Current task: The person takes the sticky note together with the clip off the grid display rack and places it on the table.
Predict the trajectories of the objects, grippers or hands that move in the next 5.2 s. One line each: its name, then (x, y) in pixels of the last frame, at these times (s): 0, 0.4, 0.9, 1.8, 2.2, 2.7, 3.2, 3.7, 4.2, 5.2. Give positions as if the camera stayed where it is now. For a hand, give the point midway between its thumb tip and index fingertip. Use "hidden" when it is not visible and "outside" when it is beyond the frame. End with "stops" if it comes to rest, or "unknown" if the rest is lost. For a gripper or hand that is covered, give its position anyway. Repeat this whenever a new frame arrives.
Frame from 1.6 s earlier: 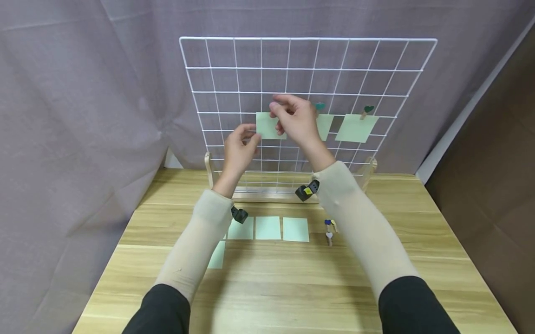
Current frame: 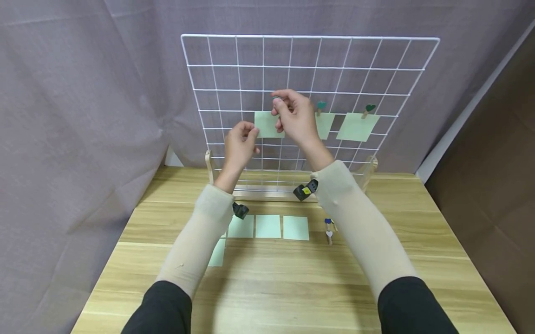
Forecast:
pale green sticky note: (267, 125) (265, 127) (261, 131) (258, 140) (255, 143) (253, 148) (251, 154) (250, 161) (246, 165) (246, 176)
teal heart wooden clip: (275, 103) (277, 106) (284, 113) (297, 123) (303, 128) (309, 134) (315, 140) (322, 145) (325, 154) (331, 168)
left hand: (267, 130) (263, 132) (258, 136) (254, 144) (252, 149) (250, 154) (248, 159) (248, 166) (243, 170) (244, 180)
right hand: (282, 98) (283, 101) (291, 107) (305, 119) (310, 124) (316, 131) (322, 136) (329, 141) (333, 150) (338, 165)

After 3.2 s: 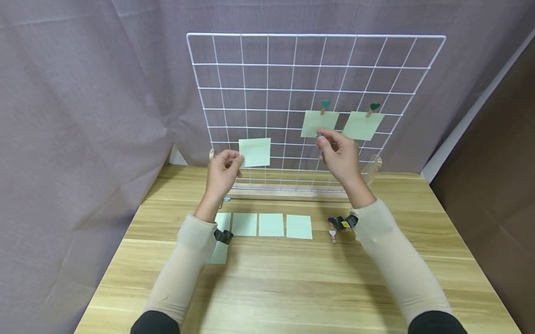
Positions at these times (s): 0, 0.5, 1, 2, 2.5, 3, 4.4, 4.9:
pale green sticky note: (255, 152) (253, 159) (249, 163) (249, 174) (248, 181) (247, 187) (246, 204) (246, 209)
teal heart wooden clip: (318, 138) (325, 143) (329, 153) (334, 167) (337, 175) (342, 180) (343, 198) (344, 206)
left hand: (252, 157) (251, 164) (247, 168) (248, 178) (246, 185) (246, 192) (245, 208) (245, 213)
right hand: (326, 135) (333, 139) (336, 149) (342, 163) (346, 172) (349, 177) (350, 198) (351, 203)

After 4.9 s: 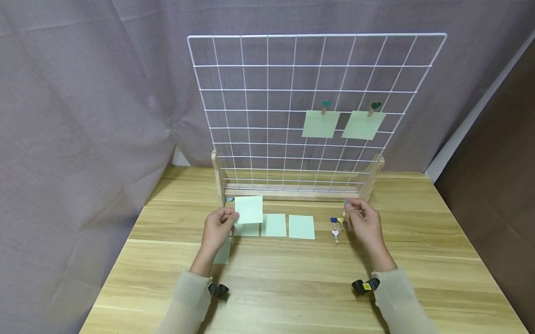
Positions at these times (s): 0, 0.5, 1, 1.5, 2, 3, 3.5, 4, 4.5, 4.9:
pale green sticky note: (248, 210) (247, 214) (247, 219) (245, 223) (245, 229) (245, 243) (245, 247) stops
teal heart wooden clip: (346, 206) (347, 211) (347, 217) (345, 223) (344, 227) (342, 233) stops
left hand: (247, 213) (246, 217) (246, 223) (243, 227) (243, 231) (243, 245) (244, 248) (243, 244) (245, 249) (247, 249)
right hand: (353, 202) (354, 209) (354, 213) (353, 218) (353, 222) (350, 228) (350, 230) stops

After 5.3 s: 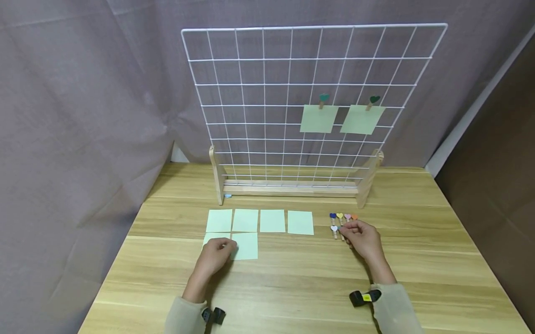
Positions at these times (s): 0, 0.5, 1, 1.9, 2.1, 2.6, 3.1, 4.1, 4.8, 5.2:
left hand: (245, 243) (249, 246) (249, 242) (266, 213) (269, 205) (274, 191) (277, 181) (283, 168) (292, 157) (297, 150)
right hand: (350, 228) (349, 228) (350, 224) (342, 196) (342, 191) (344, 179) (345, 169) (344, 152) (344, 137) (342, 130)

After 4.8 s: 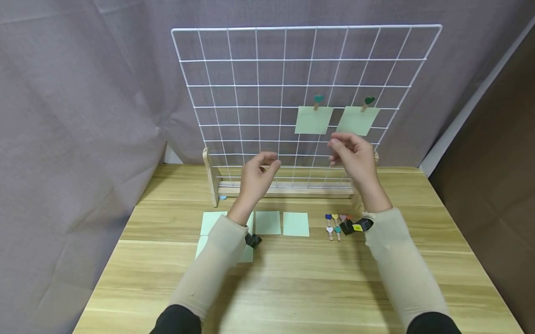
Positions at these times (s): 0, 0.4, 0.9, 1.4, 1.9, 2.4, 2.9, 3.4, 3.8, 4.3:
teal green heart wooden clip: (318, 101) (318, 101) (318, 101) (318, 101) (318, 101) (318, 101) (316, 102) (318, 100) (322, 103) (329, 107)
left hand: (287, 158) (292, 151) (295, 146) (297, 139) (300, 132) (305, 127) (307, 125) (306, 126) (302, 129) (299, 132)
right hand: (339, 139) (337, 131) (335, 123) (334, 115) (331, 105) (327, 97) (324, 99) (325, 96) (329, 99) (336, 103)

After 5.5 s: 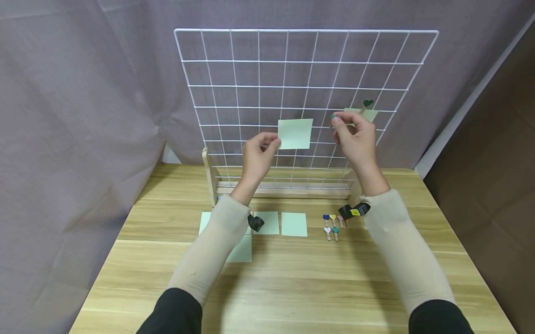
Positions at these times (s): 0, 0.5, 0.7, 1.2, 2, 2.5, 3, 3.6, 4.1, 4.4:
pale green sticky note: (295, 134) (291, 138) (291, 139) (288, 146) (287, 155) (283, 161) (280, 167) (276, 174) (274, 180) (273, 185)
teal green heart wooden clip: (333, 119) (332, 126) (332, 127) (332, 133) (337, 144) (334, 154) (336, 161) (340, 169) (341, 175) (344, 184)
left hand: (288, 139) (285, 143) (285, 145) (282, 151) (282, 160) (277, 166) (275, 172) (272, 179) (270, 185) (269, 191)
right hand: (342, 118) (340, 124) (340, 126) (339, 132) (345, 143) (342, 151) (345, 158) (349, 166) (350, 173) (353, 181)

